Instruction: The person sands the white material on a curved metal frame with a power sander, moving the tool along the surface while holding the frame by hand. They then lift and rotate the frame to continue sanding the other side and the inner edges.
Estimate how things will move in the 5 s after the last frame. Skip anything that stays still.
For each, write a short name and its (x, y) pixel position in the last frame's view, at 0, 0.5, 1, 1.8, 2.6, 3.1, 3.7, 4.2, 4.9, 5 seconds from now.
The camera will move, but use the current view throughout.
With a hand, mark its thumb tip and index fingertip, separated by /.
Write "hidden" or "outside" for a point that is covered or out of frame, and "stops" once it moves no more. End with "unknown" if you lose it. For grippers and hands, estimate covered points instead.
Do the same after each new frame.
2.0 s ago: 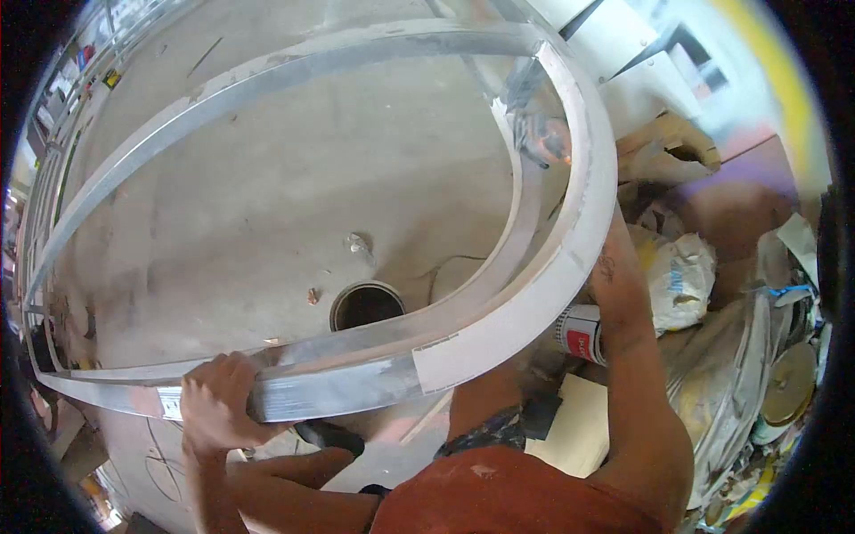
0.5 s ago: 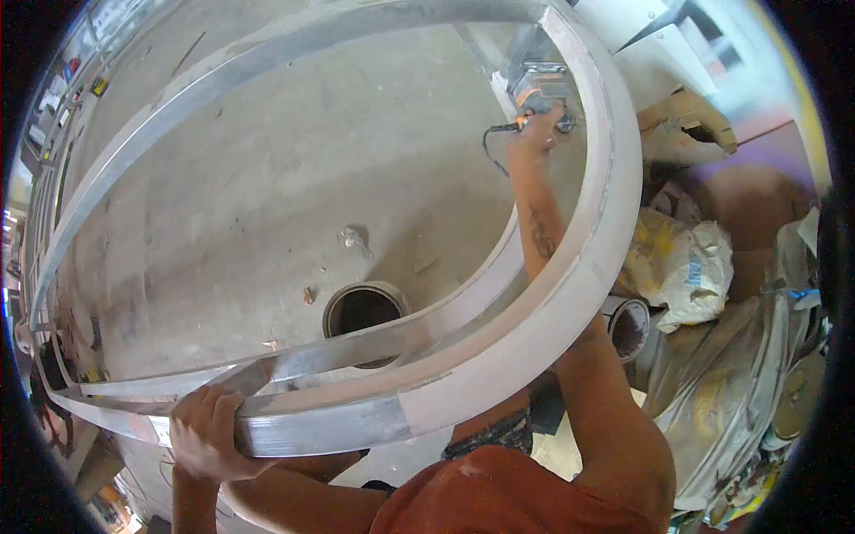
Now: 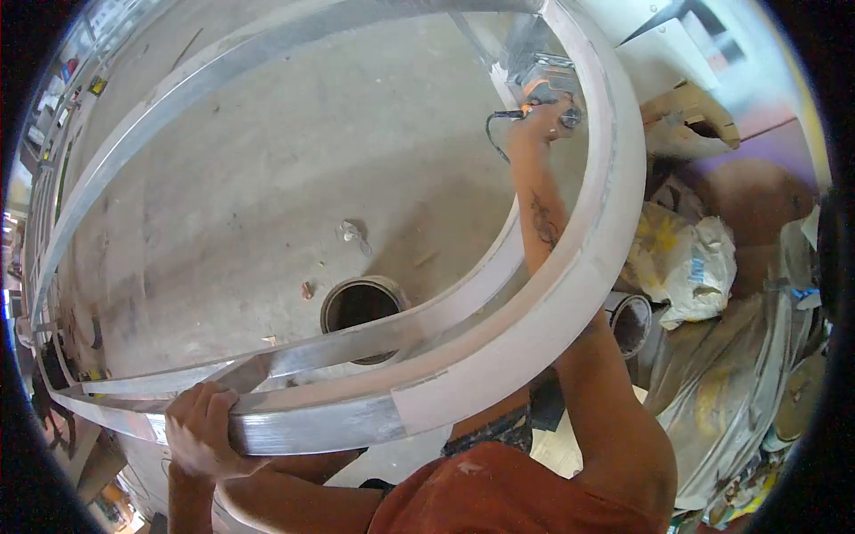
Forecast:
right hand: (547, 94)/(561, 113) (542, 90)/(564, 111) (552, 91)/(557, 103) (538, 100)/(560, 110) (565, 87)/(563, 106) (563, 92)/(554, 96) (568, 87)/(559, 104) (557, 89)/(556, 108) (563, 87)/(556, 101) (573, 89)/(561, 96)

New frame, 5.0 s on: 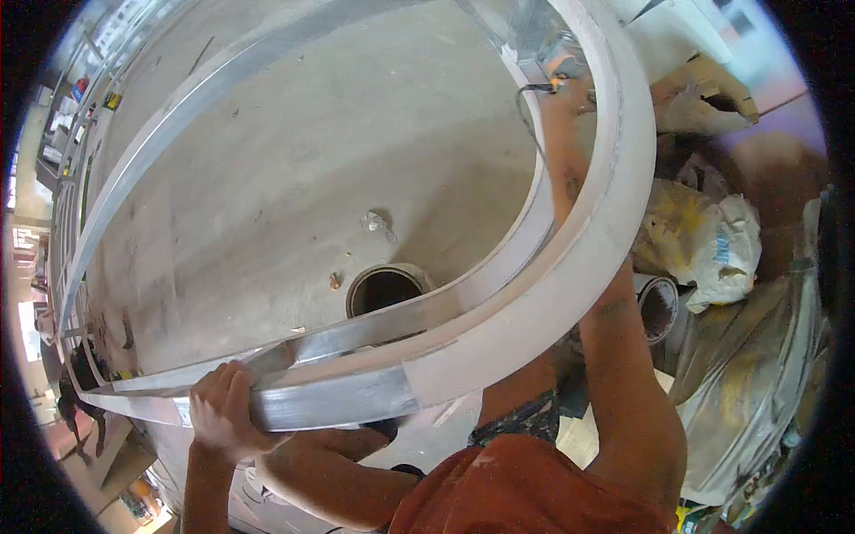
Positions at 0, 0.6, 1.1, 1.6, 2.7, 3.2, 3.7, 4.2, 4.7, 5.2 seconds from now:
grey and orange power sander: (566, 60) (631, 158) (620, 215) (562, 92) (558, 63) (560, 60) (561, 65) (560, 65) (557, 57) (560, 57)
curved metal frame with white filler: (409, 386) (412, 342) (406, 345) (411, 370) (399, 401) (399, 396) (401, 395) (399, 396) (403, 390) (396, 396)
left hand: (291, 416)/(256, 379) (294, 409)/(247, 388) (293, 417)/(245, 397) (346, 423)/(345, 352) (336, 414)/(349, 355) (342, 397)/(350, 352) (352, 401)/(350, 354) (360, 400)/(350, 351) (372, 400)/(355, 347) (359, 400)/(348, 351)
right hand: (583, 66)/(573, 75) (649, 171)/(628, 170) (644, 223)/(628, 217) (596, 114)/(590, 114) (571, 67)/(584, 79) (555, 70)/(590, 76) (543, 86)/(570, 81) (584, 78)/(581, 81) (578, 62)/(589, 79) (571, 65)/(590, 80)

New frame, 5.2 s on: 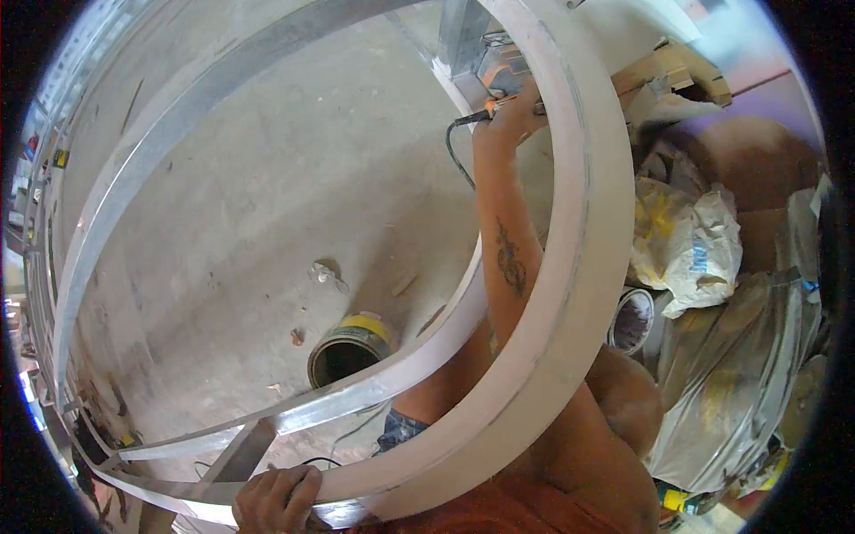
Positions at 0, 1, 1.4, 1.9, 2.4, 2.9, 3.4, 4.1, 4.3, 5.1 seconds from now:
grey and orange power sander: (504, 69) (494, 73) (507, 77) (511, 116) (503, 81) (498, 80) hidden hidden hidden hidden
left hand: (336, 504)/(314, 472) (349, 513)/(315, 475) (335, 511)/(316, 475) (336, 517)/(316, 475) (316, 509)/(317, 471) (321, 512)/(315, 471) stops
right hand: (518, 81)/(542, 91) (515, 81)/(517, 105) (522, 87)/(553, 97) (513, 102)/(520, 57) (515, 77)/(514, 39) (517, 69)/(513, 33) unknown

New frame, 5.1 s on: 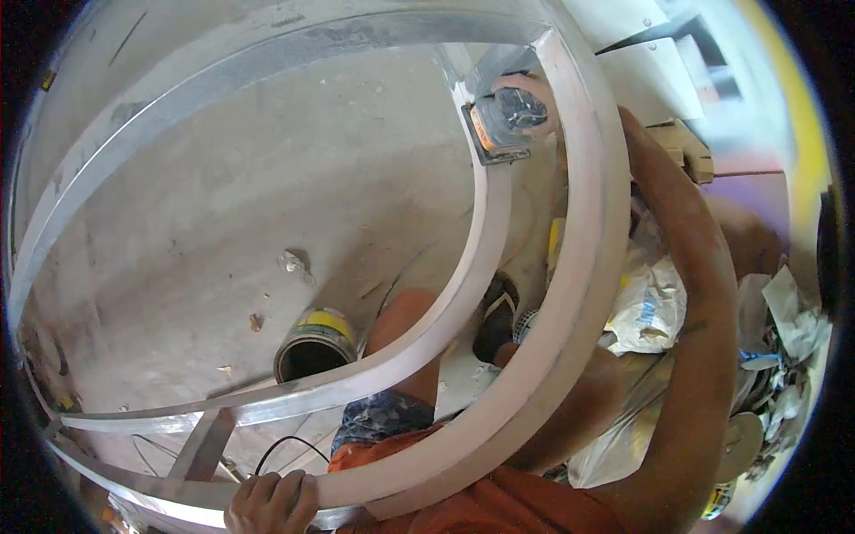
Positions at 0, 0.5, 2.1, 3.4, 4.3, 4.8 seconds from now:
grey and orange power sander: hidden hidden (505, 132) (523, 86) (524, 84) (531, 82)
curved metal frame with white filler: (366, 501) (367, 500) (361, 454) (358, 482) (369, 492) (361, 480)
left hand: (317, 509)/(307, 477) (318, 511)/(308, 476) (477, 147)/(439, 95) (491, 68)/(474, 37) (498, 59)/(475, 33) (505, 62)/(481, 38)

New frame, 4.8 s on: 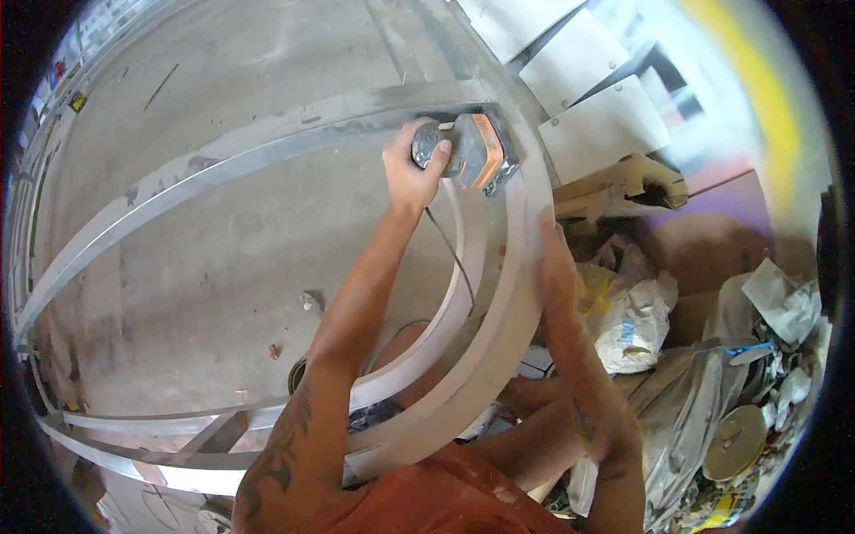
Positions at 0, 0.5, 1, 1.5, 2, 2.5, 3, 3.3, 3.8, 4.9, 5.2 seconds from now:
grey and orange power sander: (469, 150) (466, 161) (462, 155) (460, 156) (464, 151) (471, 168) (470, 156) (466, 155) (465, 158) (469, 160) (467, 166)
left hand: (449, 139)/(435, 124) (444, 146)/(433, 135) (440, 144)/(429, 129) (438, 143)/(428, 128) (441, 139)/(430, 122) (452, 157)/(440, 137) (449, 145)/(437, 127) (448, 143)/(436, 126) (447, 147)/(434, 131) (451, 152)/(438, 134) (449, 157)/(435, 142)

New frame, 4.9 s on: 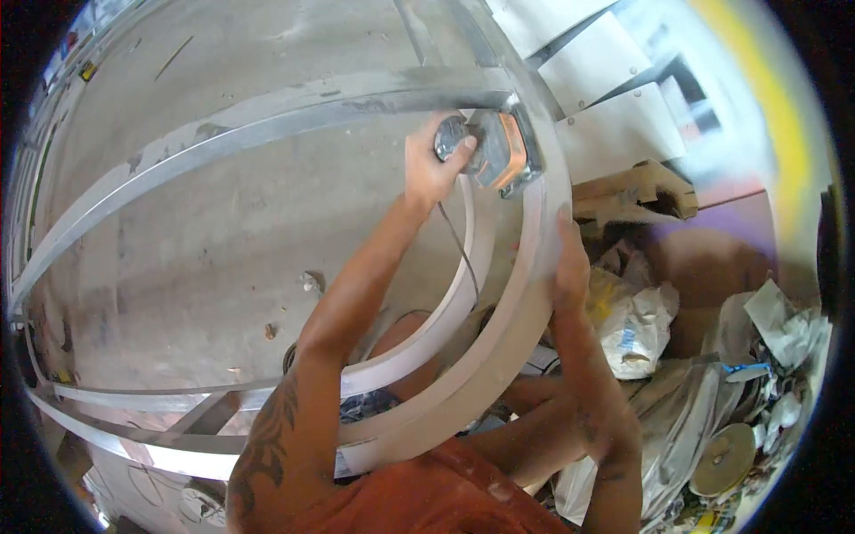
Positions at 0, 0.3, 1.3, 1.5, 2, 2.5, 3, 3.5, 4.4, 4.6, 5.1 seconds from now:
grey and orange power sander: (490, 148) (488, 154) (491, 185) (492, 159) (492, 159) (492, 175) (490, 191) (493, 139) (498, 159) (499, 188) (477, 261)
left hand: (474, 138)/(461, 118) (470, 143)/(457, 126) (473, 180)/(465, 150) (474, 154)/(462, 131) (479, 160)/(469, 133) (474, 172)/(468, 143) (469, 191)/(468, 162) (474, 130)/(460, 114) (486, 153)/(472, 128) (484, 185)/(477, 150) (455, 251)/(466, 215)
right hand: (567, 210)/(538, 215) (568, 211)/(541, 215) (569, 214)/(544, 217) (573, 219)/(545, 215) (580, 213)/(548, 210) (573, 215)/(548, 213) (573, 217)/(550, 214) (577, 214)/(549, 212) (581, 220)/(553, 216) stops

